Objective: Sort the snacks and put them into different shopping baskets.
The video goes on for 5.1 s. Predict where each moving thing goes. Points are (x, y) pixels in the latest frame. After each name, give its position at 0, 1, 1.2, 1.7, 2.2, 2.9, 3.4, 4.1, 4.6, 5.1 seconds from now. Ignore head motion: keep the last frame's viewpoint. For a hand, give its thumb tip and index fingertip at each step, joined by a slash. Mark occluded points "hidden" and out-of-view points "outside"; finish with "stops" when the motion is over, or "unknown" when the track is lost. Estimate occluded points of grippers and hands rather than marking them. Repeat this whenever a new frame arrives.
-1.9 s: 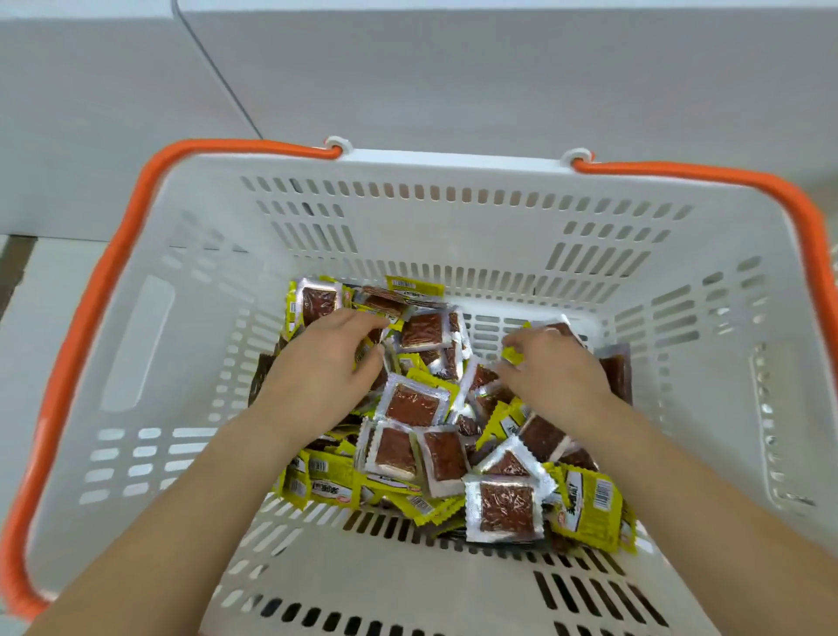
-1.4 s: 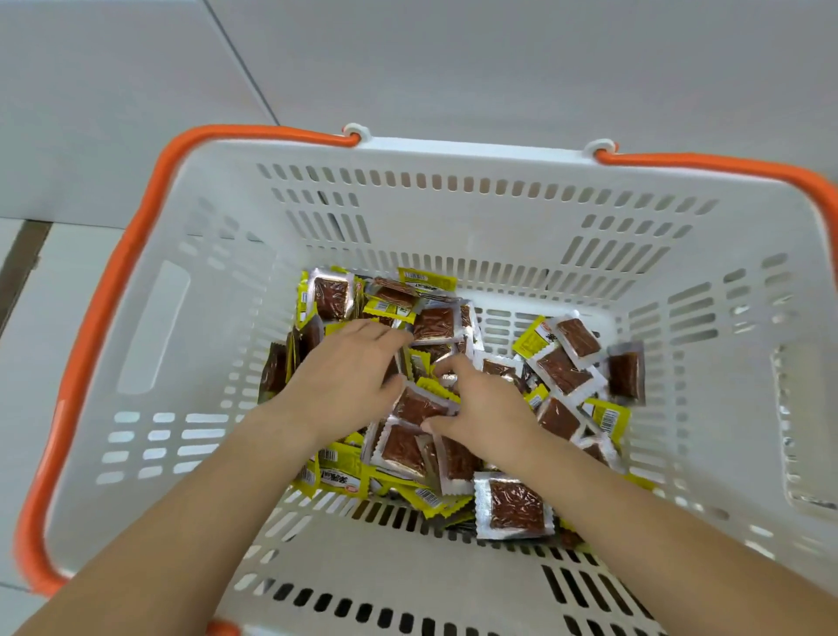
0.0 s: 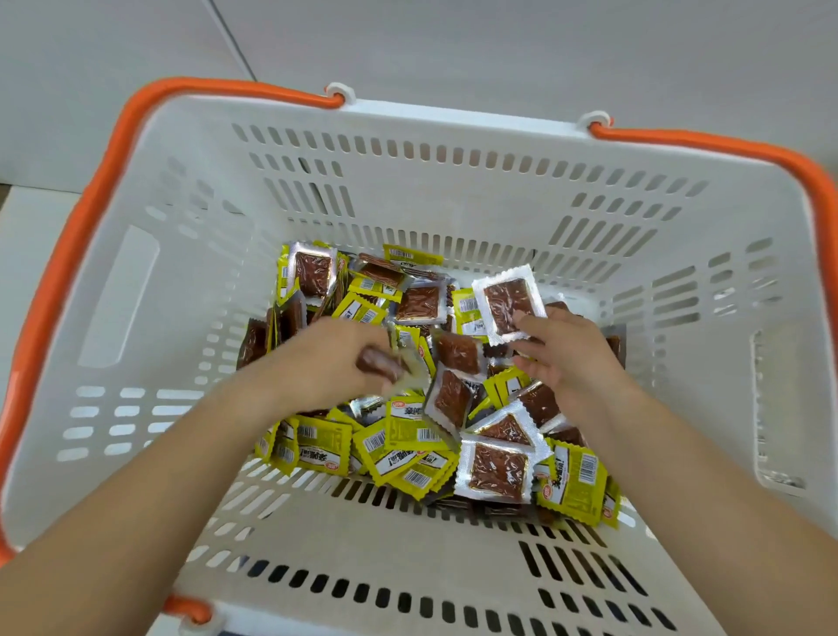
stack of brown snack packets: (508, 304) (443, 347) (402, 334) (435, 340) (462, 340) (477, 340) (475, 338) (451, 326) (464, 318) (501, 319)
left hand: (398, 387)/(389, 376) (429, 348)/(439, 303) (408, 319)/(411, 313) (420, 319)/(440, 311) (361, 332)/(321, 278) (423, 306)/(417, 272) (411, 291)/(403, 259) (426, 308)/(424, 277) (367, 293)/(353, 271) (414, 332)/(425, 258)
right hand: (510, 314)/(519, 310) (458, 314)/(445, 317) (486, 284)/(466, 261) (443, 323)/(453, 267) (455, 330)/(461, 321) (469, 321)/(490, 300) (470, 320)/(467, 293) (465, 319)/(463, 288) (471, 311)/(493, 296) (501, 313)/(523, 304)

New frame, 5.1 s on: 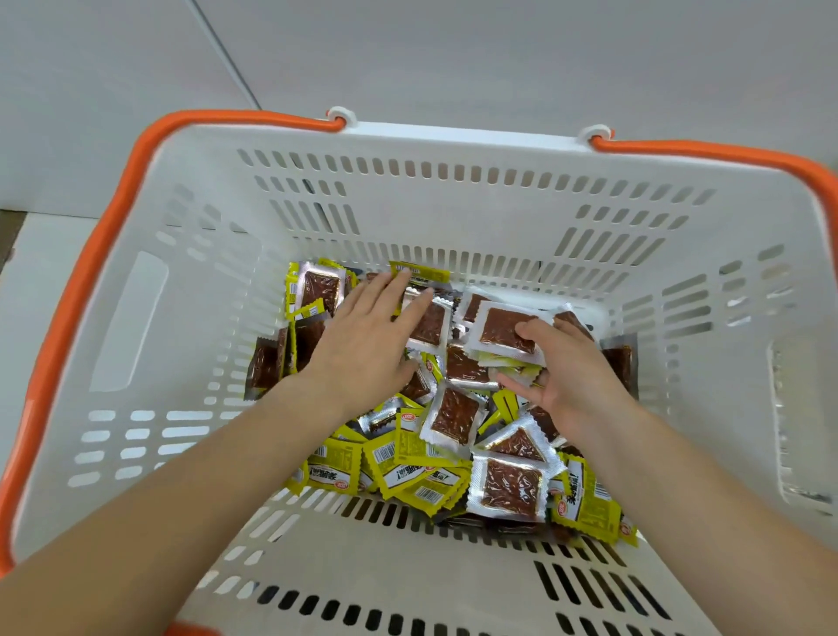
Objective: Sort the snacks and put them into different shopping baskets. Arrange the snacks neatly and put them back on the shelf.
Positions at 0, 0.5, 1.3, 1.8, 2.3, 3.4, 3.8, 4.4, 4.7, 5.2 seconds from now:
stack of brown snack packets: (508, 332) (515, 301) hidden hidden hidden hidden hidden outside outside outside
left hand: (421, 348)/(430, 273) (513, 300)/(496, 272) unknown
right hand: (508, 327)/(530, 316) (516, 303)/(511, 284) unknown

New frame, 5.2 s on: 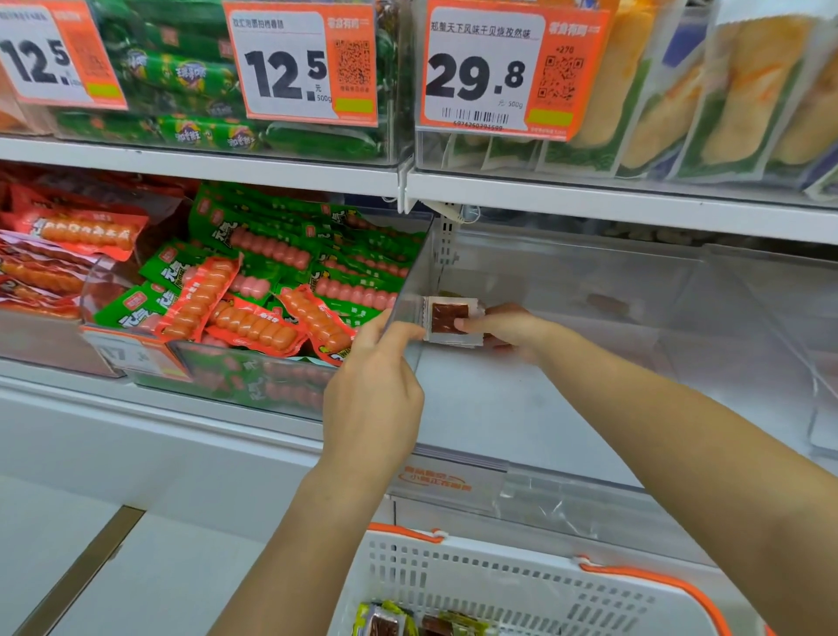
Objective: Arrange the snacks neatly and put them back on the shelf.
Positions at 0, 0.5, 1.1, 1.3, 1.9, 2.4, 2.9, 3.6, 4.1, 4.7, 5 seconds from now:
left hand: (389, 356)/(417, 322) (392, 352)/(417, 326) (395, 346)/(389, 280) (392, 349)/(392, 288) (421, 352)/(395, 289) outside outside/(410, 615) outside outside outside outside
right hand: (452, 325)/(463, 324) (448, 343)/(470, 331) (458, 332)/(473, 328) (457, 332)/(476, 331) (486, 322)/(501, 315) outside outside outside outside outside outside

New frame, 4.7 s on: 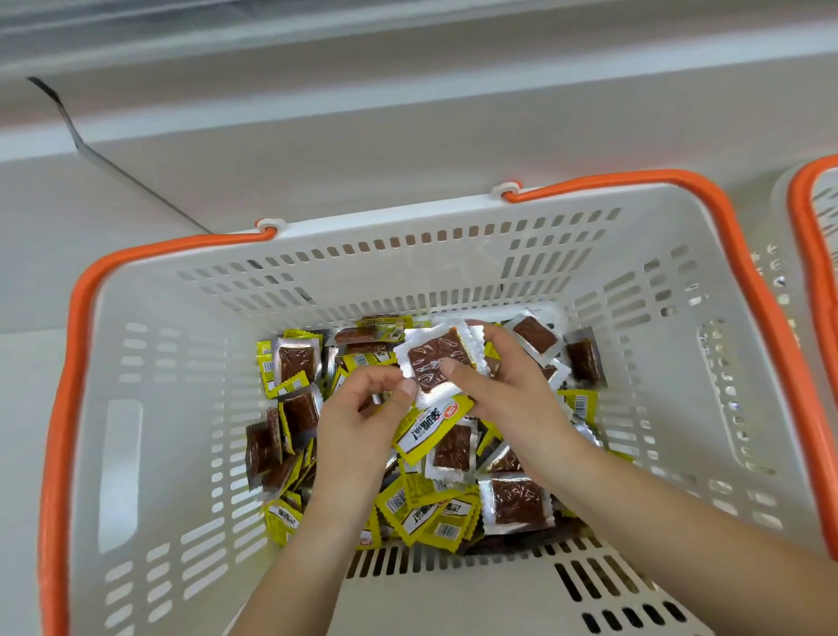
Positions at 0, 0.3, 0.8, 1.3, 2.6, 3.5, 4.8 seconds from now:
stack of brown snack packets: (441, 359) (470, 357) (455, 409) (480, 385) (486, 387) hidden outside
left hand: (411, 379)/(410, 379) (371, 371)/(357, 337) (423, 442)/(461, 393) (365, 360)/(355, 320) (394, 371)/(378, 337) unknown
right hand: (444, 350)/(461, 315) (478, 345)/(483, 311) (447, 387)/(432, 378) (478, 378)/(481, 354) (482, 362)/(492, 351) unknown

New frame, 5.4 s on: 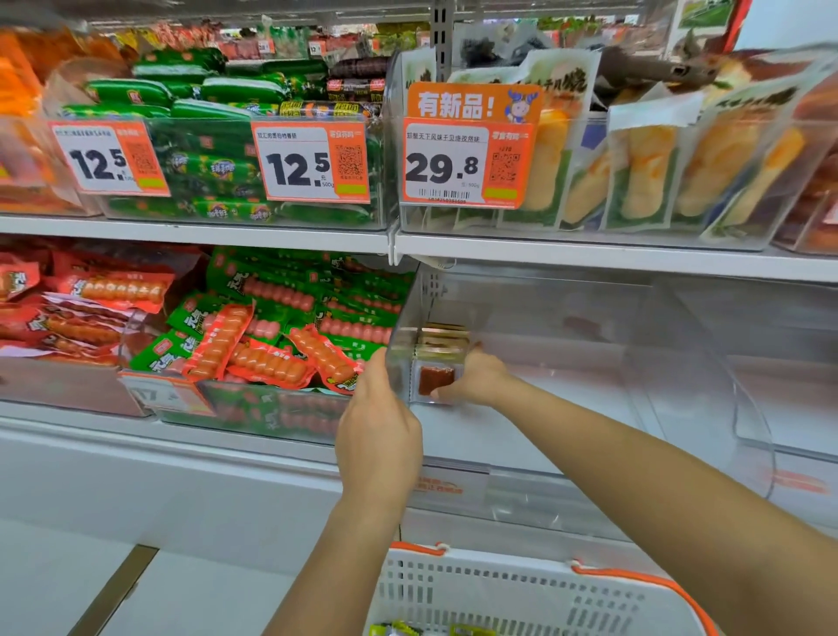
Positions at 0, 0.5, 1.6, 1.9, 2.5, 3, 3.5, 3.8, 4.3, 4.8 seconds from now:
left hand: (388, 394)/(384, 345) outside/(384, 597) outside outside outside outside outside outside outside outside
right hand: (432, 392)/(459, 368) (530, 591)/(530, 603) outside outside outside outside outside outside outside outside

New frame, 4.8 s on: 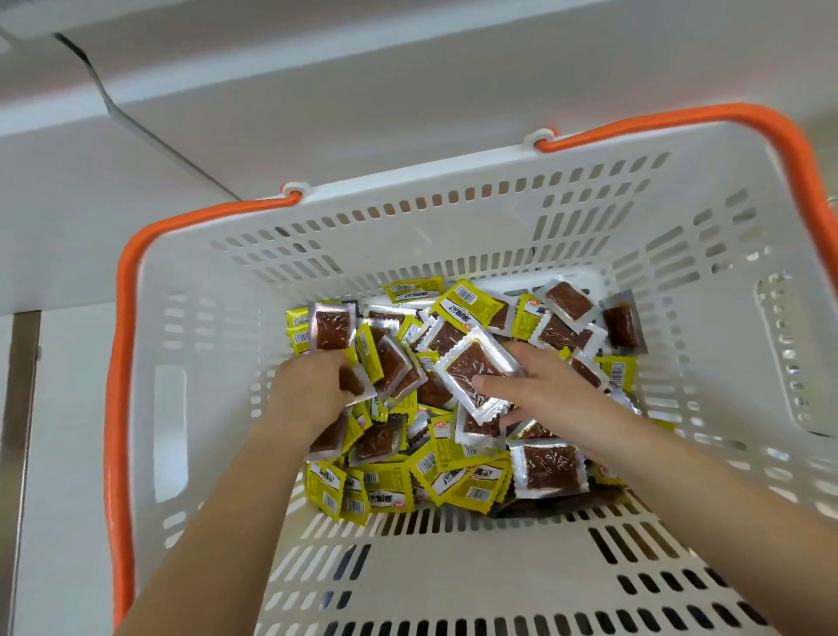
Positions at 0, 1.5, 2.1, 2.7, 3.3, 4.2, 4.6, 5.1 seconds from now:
stack of brown snack packets: (477, 372) (459, 378) (487, 352) (466, 348) hidden outside outside outside
left hand: (351, 389)/(350, 370) (428, 366)/(426, 381) (473, 379)/(500, 368) (494, 370)/(480, 326) unknown
right hand: (466, 374)/(469, 341) (477, 350)/(476, 316) (500, 330)/(469, 333) (478, 333)/(475, 331) unknown

